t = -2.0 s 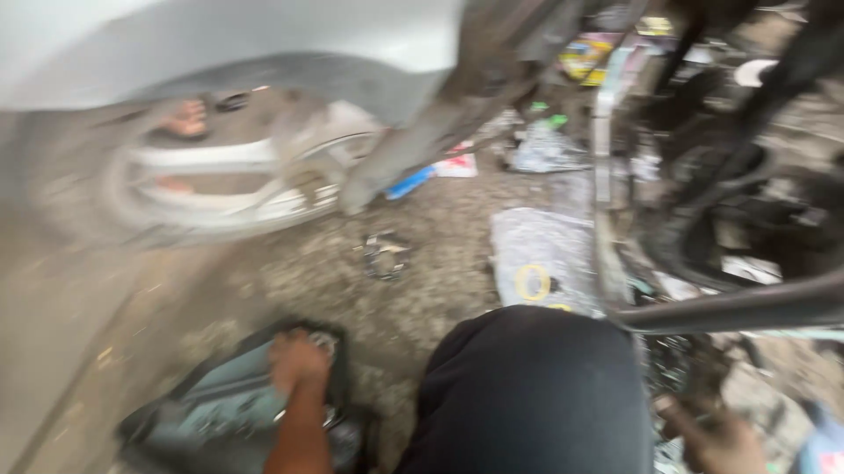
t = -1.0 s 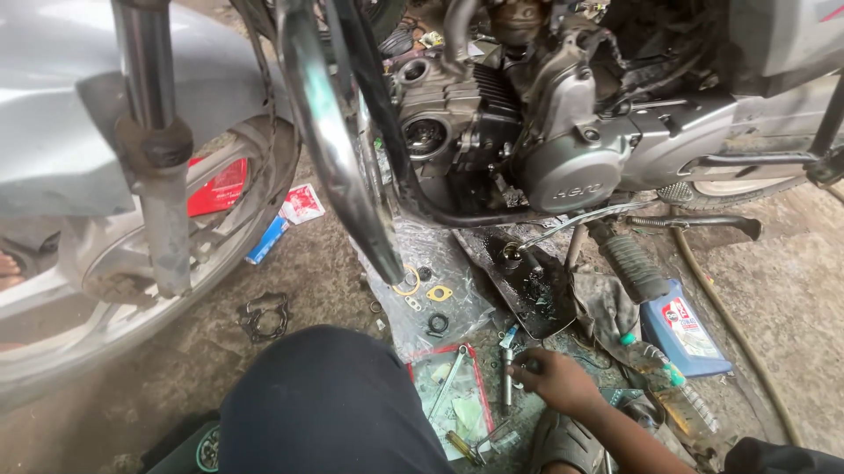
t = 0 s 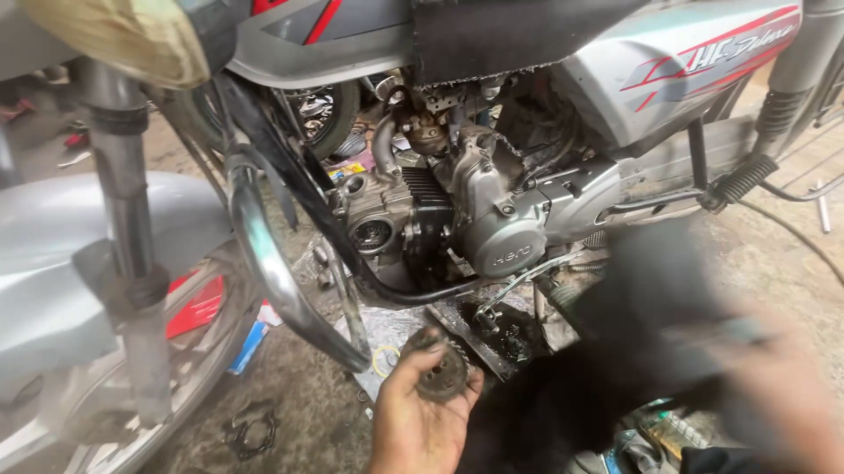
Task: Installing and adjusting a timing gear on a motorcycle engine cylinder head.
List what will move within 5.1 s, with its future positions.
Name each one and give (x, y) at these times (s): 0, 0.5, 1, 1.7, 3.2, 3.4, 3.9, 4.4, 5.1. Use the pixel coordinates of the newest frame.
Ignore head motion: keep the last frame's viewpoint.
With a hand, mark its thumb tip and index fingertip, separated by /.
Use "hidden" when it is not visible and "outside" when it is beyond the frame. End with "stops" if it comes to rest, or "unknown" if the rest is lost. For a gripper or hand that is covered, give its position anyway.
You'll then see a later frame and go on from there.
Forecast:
toothed metal timing gear: (439, 370) (452, 392) (462, 409) (479, 417) hidden (415, 421) (489, 400) (482, 353) (450, 311)
black cleaning rag: (626, 349) (470, 362) (483, 350) (539, 359) (500, 370) (499, 411) (521, 421) (521, 421) hidden
black-handled screwdriver: hidden hidden hidden (572, 357) hidden hidden (546, 384) (550, 356) (485, 312)
left hand: (437, 350)/(440, 327) (440, 397)/(470, 382) (437, 385)/(472, 367) (436, 378)/(470, 366) (432, 378)/(474, 378) (396, 391)/(410, 382) (467, 404)/(457, 371) (448, 366)/(448, 353) unknown
right hand: (638, 373)/(620, 335) (472, 406)/(474, 365) (487, 397)/(481, 358) (539, 348)/(540, 337) (498, 456)/(481, 428) outside/(506, 463) (508, 389)/(504, 387) (510, 354)/(501, 342) (458, 317)/(460, 306)

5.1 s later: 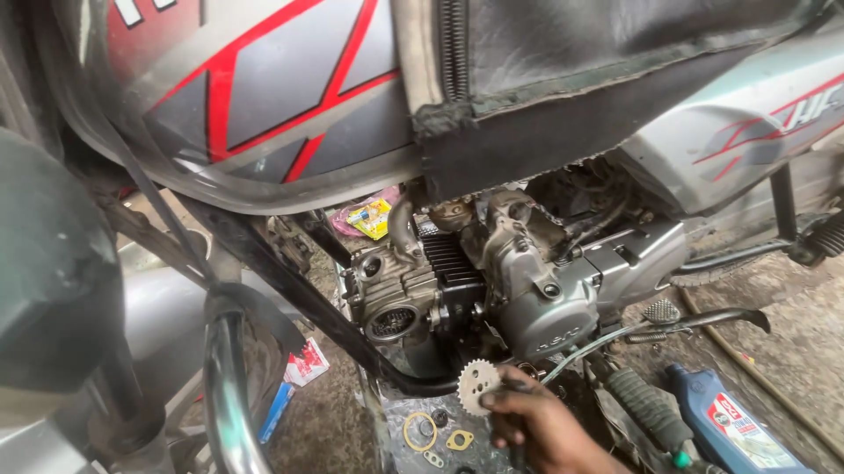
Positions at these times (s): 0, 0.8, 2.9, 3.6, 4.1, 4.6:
toothed metal timing gear: (480, 387) hidden hidden (393, 343) (383, 330) (380, 328)
black-handled screwdriver: (520, 387) hidden hidden (410, 413) hidden hidden
right hand: (490, 397)/(492, 378) (390, 316)/(383, 319) (492, 471)/(475, 468) (410, 342)/(411, 332) (392, 335)/(400, 330) (377, 360)/(382, 324)

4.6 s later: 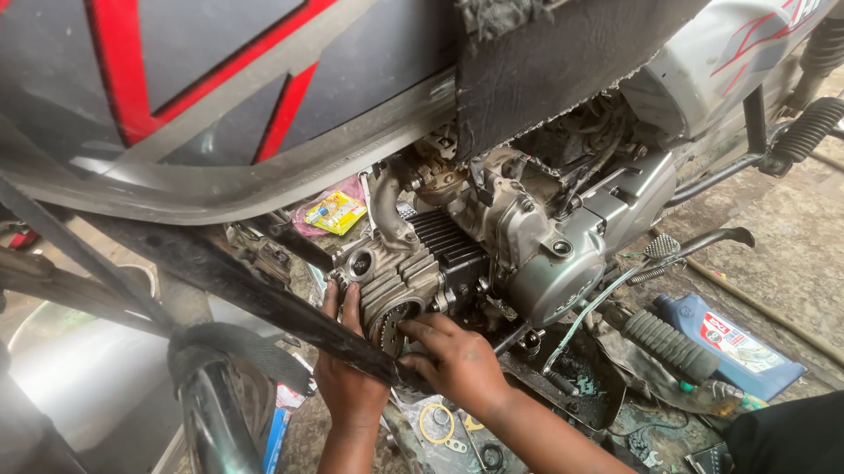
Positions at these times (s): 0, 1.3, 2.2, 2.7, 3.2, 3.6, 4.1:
black-handled screwdriver: hidden hidden hidden hidden (458, 422) (473, 421) (516, 406)
right hand: (404, 365)/(401, 325) (399, 346)/(409, 312) (415, 341)/(414, 317) (422, 353)/(410, 327) (424, 346)/(405, 317) (423, 343)/(398, 326) (511, 325)/(482, 323)

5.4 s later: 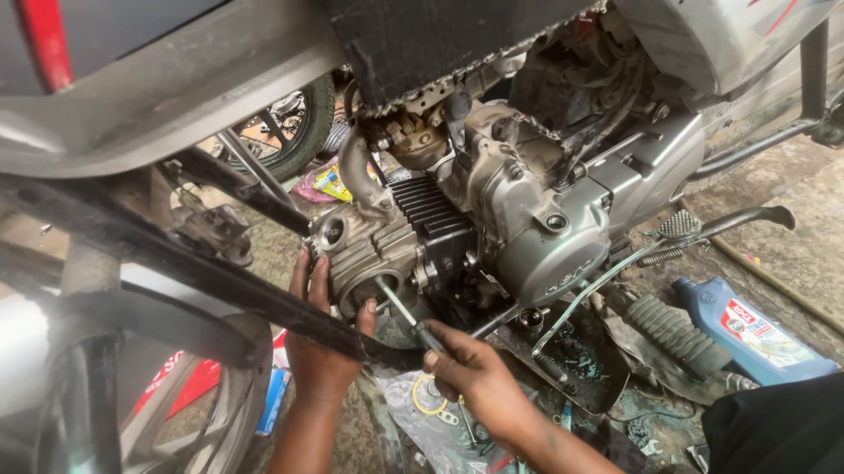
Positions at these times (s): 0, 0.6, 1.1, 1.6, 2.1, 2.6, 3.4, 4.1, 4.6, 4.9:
black-handled screwdriver: (419, 329) (412, 323) (422, 321) (409, 343) (371, 333) (380, 340) (380, 343) (373, 340) (369, 339) (384, 360)
left hand: (368, 301)/(320, 259) (365, 295)/(314, 255) (362, 295)/(322, 257) (356, 289)/(320, 254) (354, 290)/(317, 254) (353, 294)/(316, 256) (366, 295)/(321, 258) (357, 298)/(314, 259) (344, 301)/(305, 267) (355, 301)/(307, 264)
right hand: (425, 360)/(419, 328) (420, 354)/(421, 315) (435, 352)/(428, 306) (424, 351)/(401, 341) (373, 329)/(371, 327) (377, 340)/(368, 324) (377, 348)/(383, 326) unknown

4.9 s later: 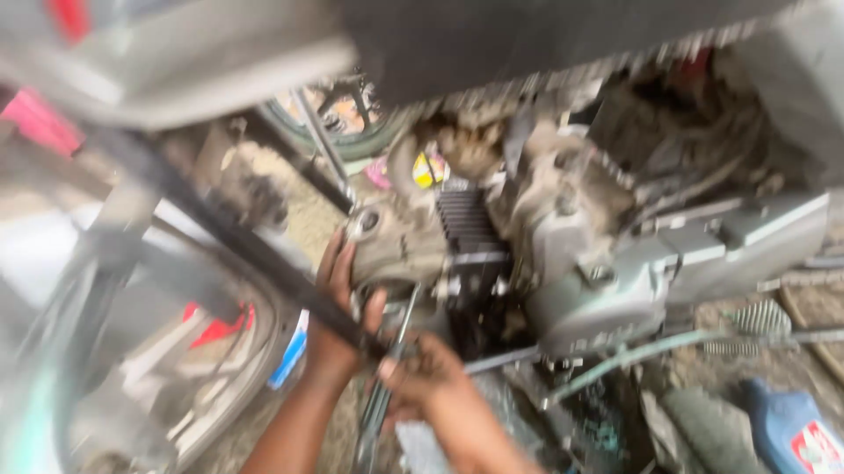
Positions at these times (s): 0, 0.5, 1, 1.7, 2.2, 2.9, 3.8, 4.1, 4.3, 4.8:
black-handled screwdriver: (392, 362) (382, 359) (373, 350) (382, 361) (381, 368) (381, 361) (399, 363) (405, 360) stops
left hand: (382, 295)/(347, 245) (372, 299)/(321, 244) (374, 302)/(328, 248) (380, 292)/(341, 251) stops
right hand: (386, 364)/(387, 341) (389, 351)/(375, 337) (376, 339)/(376, 331) (379, 360)/(386, 337) (377, 367)/(387, 346) (383, 348)/(377, 339) (403, 361)/(403, 324) stops

